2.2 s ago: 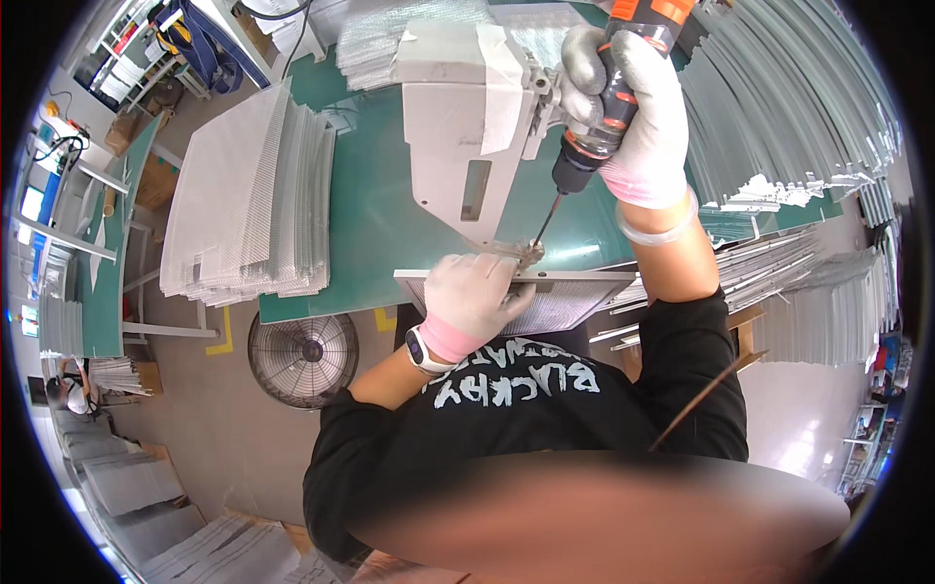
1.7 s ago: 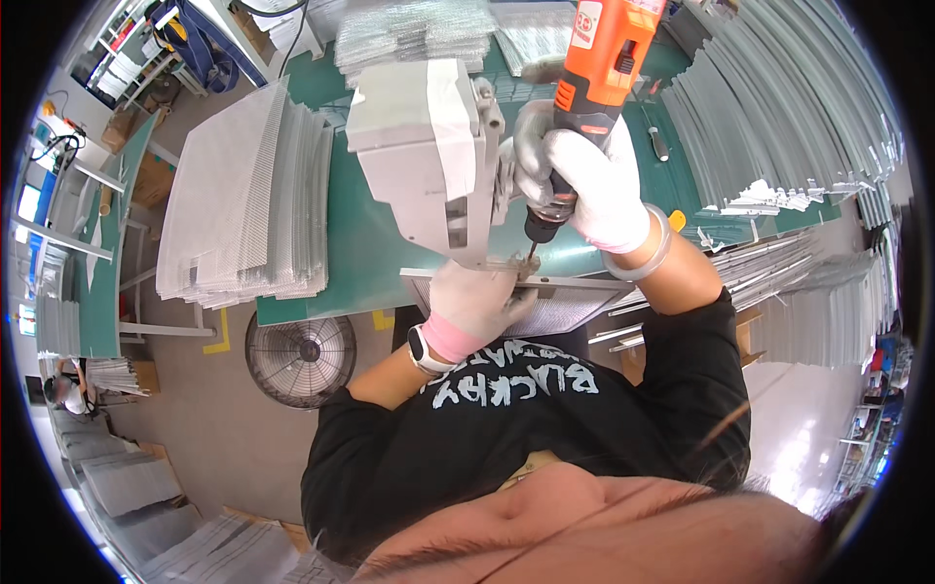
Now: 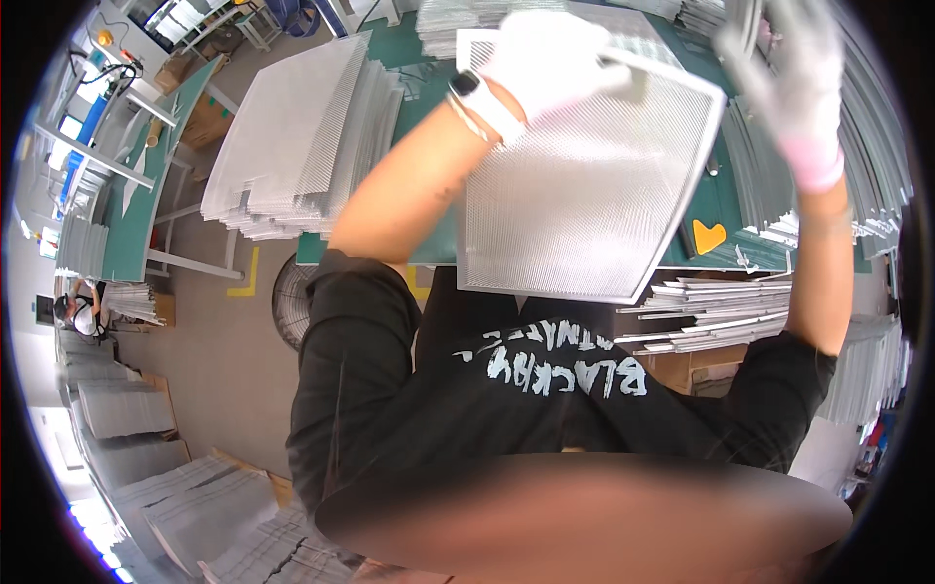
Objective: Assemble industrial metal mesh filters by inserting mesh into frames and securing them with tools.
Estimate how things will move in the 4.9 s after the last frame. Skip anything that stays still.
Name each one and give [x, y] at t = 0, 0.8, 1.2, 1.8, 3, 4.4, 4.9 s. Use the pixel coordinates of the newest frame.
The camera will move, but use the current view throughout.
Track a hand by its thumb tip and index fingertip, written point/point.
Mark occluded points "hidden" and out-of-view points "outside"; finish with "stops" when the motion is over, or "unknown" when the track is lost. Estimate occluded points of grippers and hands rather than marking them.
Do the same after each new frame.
framed metal mesh filter: [577, 175] [537, 189] [480, 90] [494, 109] [715, 206] hidden hidden
left hand: [611, 80]/[576, 62] [471, 212]/[497, 138] [560, 207]/[547, 197] [594, 177]/[575, 104] [351, 188]/[318, 138] [435, 14]/outside outside

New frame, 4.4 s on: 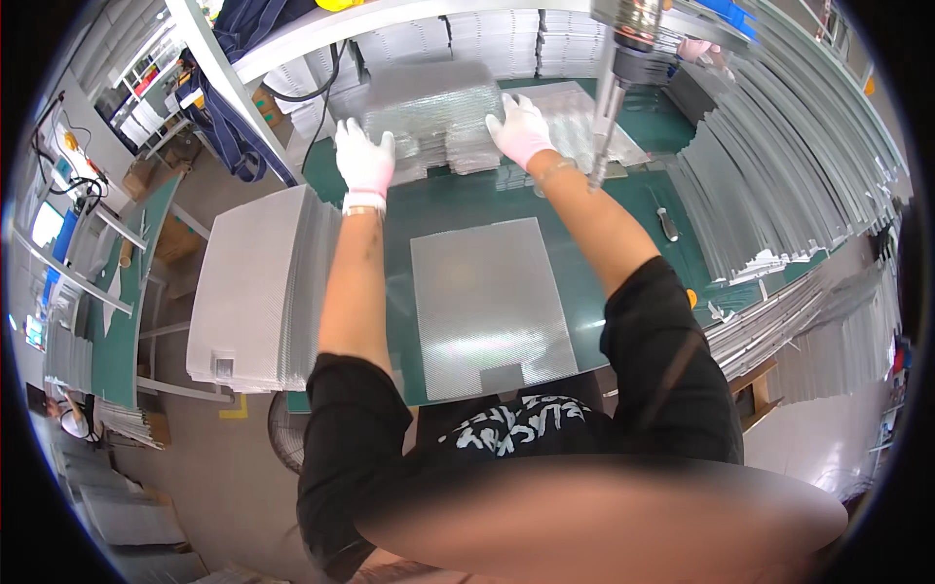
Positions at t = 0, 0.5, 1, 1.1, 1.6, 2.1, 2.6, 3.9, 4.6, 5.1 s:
shiny notched mesh sheet: [432, 109] [429, 91] [441, 94] [419, 99] [443, 97] [451, 107] [431, 101] [487, 305] [495, 267] [495, 267]
left hand: [392, 133]/[356, 118] [378, 115]/[344, 110] [381, 106]/[354, 102] [384, 109]/[363, 108] [376, 116]/[363, 113] [371, 115]/[362, 104] [329, 150]/[331, 120] [452, 365]/[415, 334] [458, 345]/[446, 309] [456, 342]/[431, 300]
right hand: [493, 118]/[511, 101] [478, 67]/[493, 39] [490, 91]/[491, 76] [507, 107]/[504, 102] [502, 91]/[515, 64] [500, 105]/[517, 67] [533, 109]/[532, 82] [550, 353]/[559, 319] [566, 170]/[593, 152] [623, 119]/[639, 115]

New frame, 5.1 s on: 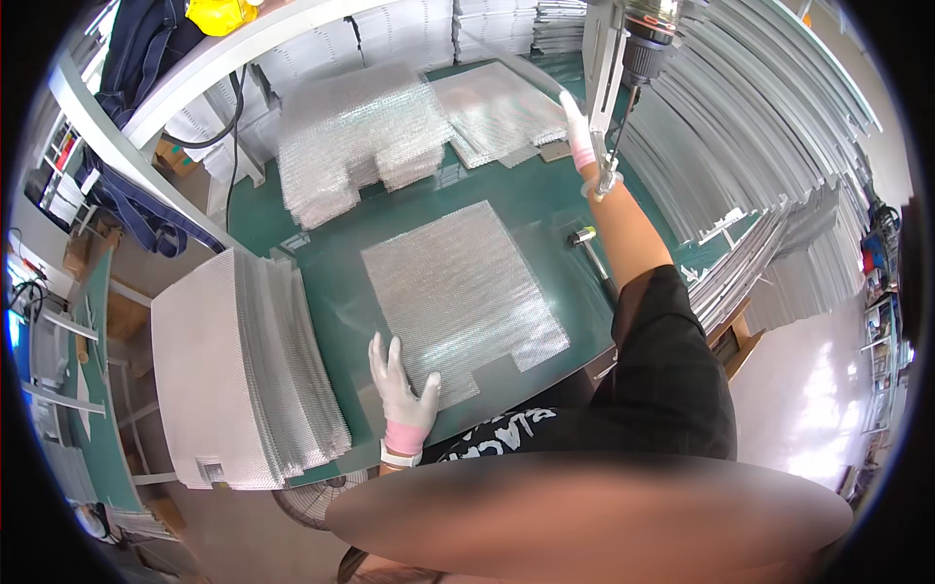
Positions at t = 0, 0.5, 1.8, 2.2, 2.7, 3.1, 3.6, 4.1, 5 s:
coarse expanded metal mesh sheet: [504, 102] [385, 198] [453, 305] [478, 322] [467, 331] [468, 337] [464, 338] [467, 340] [495, 354]
small olive-grey latch plate: [554, 150] [554, 150] [554, 150] [562, 151] [534, 439] [518, 420] [516, 430] [515, 425] [559, 420]
left hand: [435, 377]/[396, 342] [424, 334]/[405, 307] [433, 371]/[401, 329] [483, 451]/[469, 433] [479, 419]/[492, 416] [487, 434]/[489, 418] [499, 422]/[507, 425] [511, 477]/[512, 457] [544, 396]/[544, 360]
right hand: [553, 96]/[568, 88] [495, 347]/[525, 273] [526, 232]/[531, 222] [551, 155]/[569, 146] [536, 439]/[530, 434] [520, 415]/[509, 415] [533, 392]/[530, 405] [518, 418]/[508, 423] [558, 385]/[548, 388]

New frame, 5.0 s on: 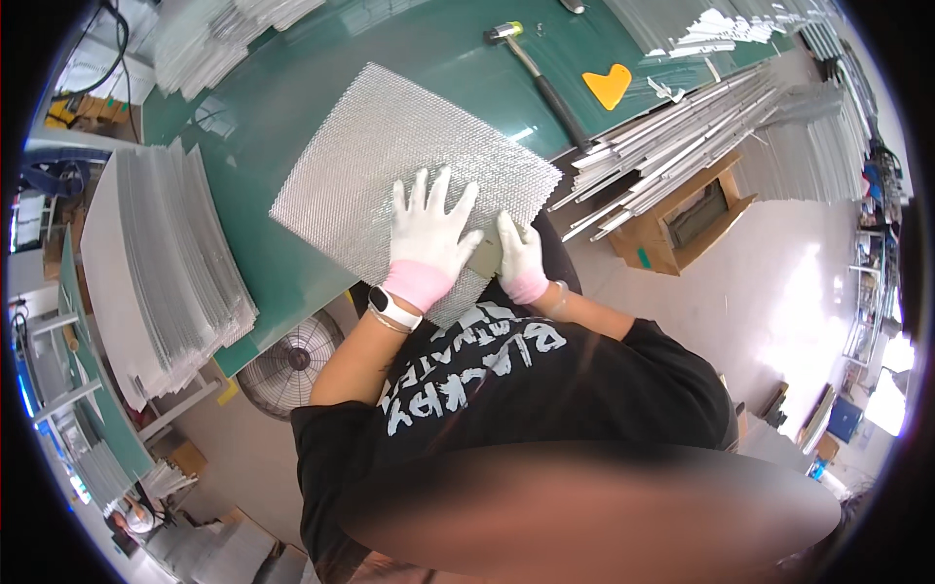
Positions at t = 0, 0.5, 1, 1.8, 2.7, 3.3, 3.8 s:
coarse expanded metal mesh sheet: [413, 182] [372, 109] [372, 109] [372, 109] [372, 109] [374, 136] [331, 91]
small olive-grey latch plate: [485, 258] [440, 217] [396, 177] [396, 177] [396, 177] [373, 227] [343, 159]
aluminium frame strip: hidden [669, 160] [457, 239] [399, 341] [481, 358] [469, 338] [491, 215]
left hand: [475, 230]/[470, 183] [441, 205]/[458, 175] [400, 273]/[420, 250] [256, 422]/[268, 381] [325, 334]/[376, 338] [438, 229]/[451, 209] [409, 114]/[423, 107]
right hand: [497, 217]/[485, 221] [563, 209]/[557, 199] [554, 224]/[524, 223] [837, 155]/[831, 161] [608, 33]/[581, 46] [485, 193]/[489, 138] [471, 191]/[461, 151]

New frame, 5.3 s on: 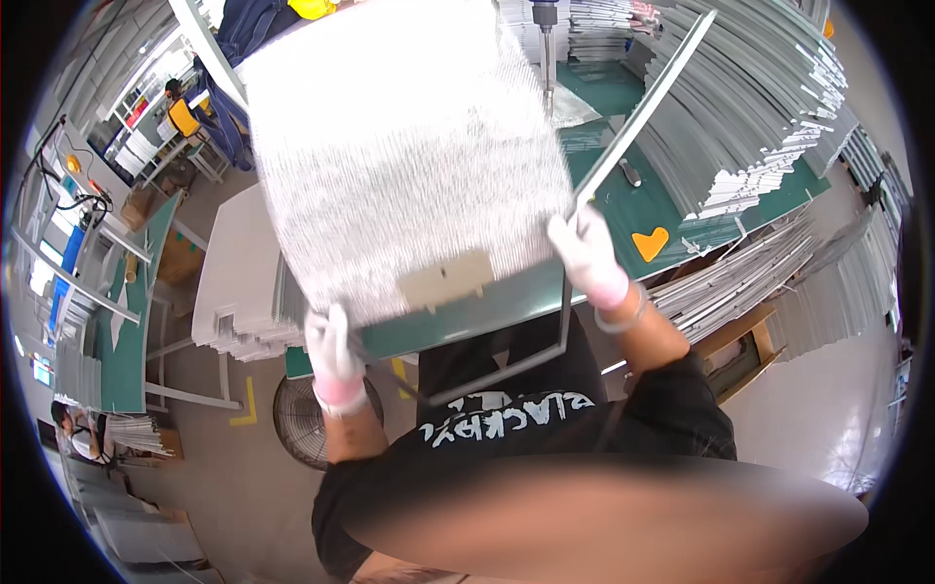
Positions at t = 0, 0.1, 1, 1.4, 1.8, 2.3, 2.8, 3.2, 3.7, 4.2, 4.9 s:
coarse expanded metal mesh sheet: [409, 153] [399, 92] [450, 171] [464, 221] [474, 232] [479, 291] [475, 301] [483, 330] [480, 328] [459, 234] [467, 286]
small olive-grey latch plate: [446, 279] [430, 196] [468, 254] [472, 279] [460, 256] [461, 260] [461, 264] [462, 266] [464, 269] [456, 262] [461, 268]
aluminium frame strip: [497, 377] [469, 325] [471, 282] [473, 288] [465, 261] [482, 267] [479, 272] [474, 276] [473, 276] [459, 270] [460, 259]
left hand: [347, 319]/[333, 295] [333, 232]/[330, 223] [356, 215]/[351, 196] [393, 259]/[382, 240] [376, 248]/[374, 237] [420, 309]/[409, 297] [432, 325]/[430, 309] [438, 330]/[450, 311] [427, 317]/[427, 308] [389, 281]/[376, 247] [401, 322]/[402, 304]
right hand: [544, 219]/[536, 214] [533, 159]/[549, 174] [550, 151]/[549, 136] [549, 202]/[545, 183] [580, 157]/[576, 160] [610, 210]/[589, 219] [618, 214]/[596, 222] [632, 313]/[623, 309] [622, 272]/[607, 270] [586, 143]/[578, 158] [611, 229]/[592, 240]

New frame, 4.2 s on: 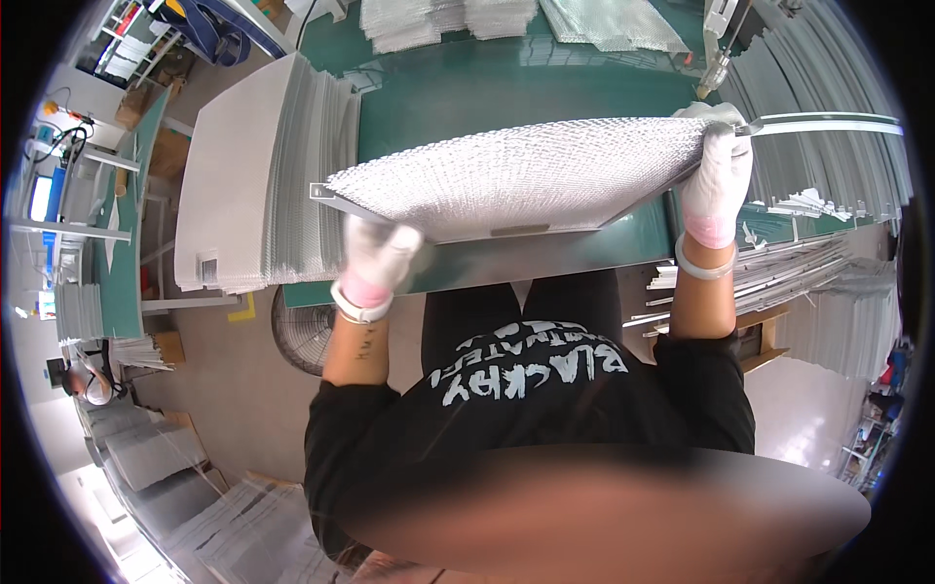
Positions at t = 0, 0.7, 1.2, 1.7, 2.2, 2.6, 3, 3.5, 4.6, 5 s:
coarse expanded metal mesh sheet: [519, 175] [535, 283] [532, 326] [538, 256] [534, 177] [523, 166] [522, 201] [506, 196] [502, 190] [501, 200]
small olive-grey latch plate: [519, 229] [520, 233] [521, 236] [521, 230] [523, 220] [527, 234] [530, 251] [508, 258] [506, 255] [512, 250]
aluminium frame strip: [519, 237] [526, 229] [525, 228] [531, 221] [524, 228] [527, 245] [531, 263] [508, 268] [507, 263] [512, 259]
left hand: [417, 231]/[401, 178] [429, 287]/[430, 258] [437, 250]/[455, 240] [414, 293]/[413, 253] [393, 184]/[379, 173] [378, 147]/[362, 114] [408, 174]/[403, 158] [401, 152]/[302, 131] [366, 130]/[329, 110] [365, 139]/[330, 123]
right hand: [718, 118]/[695, 124] [735, 272]/[699, 258] [701, 335]/[700, 323] [740, 226]/[709, 221] [686, 150]/[706, 114] [685, 134]/[681, 81] [655, 154]/[616, 126] [591, 134]/[505, 94] [485, 109]/[456, 70] [438, 135]/[448, 110]

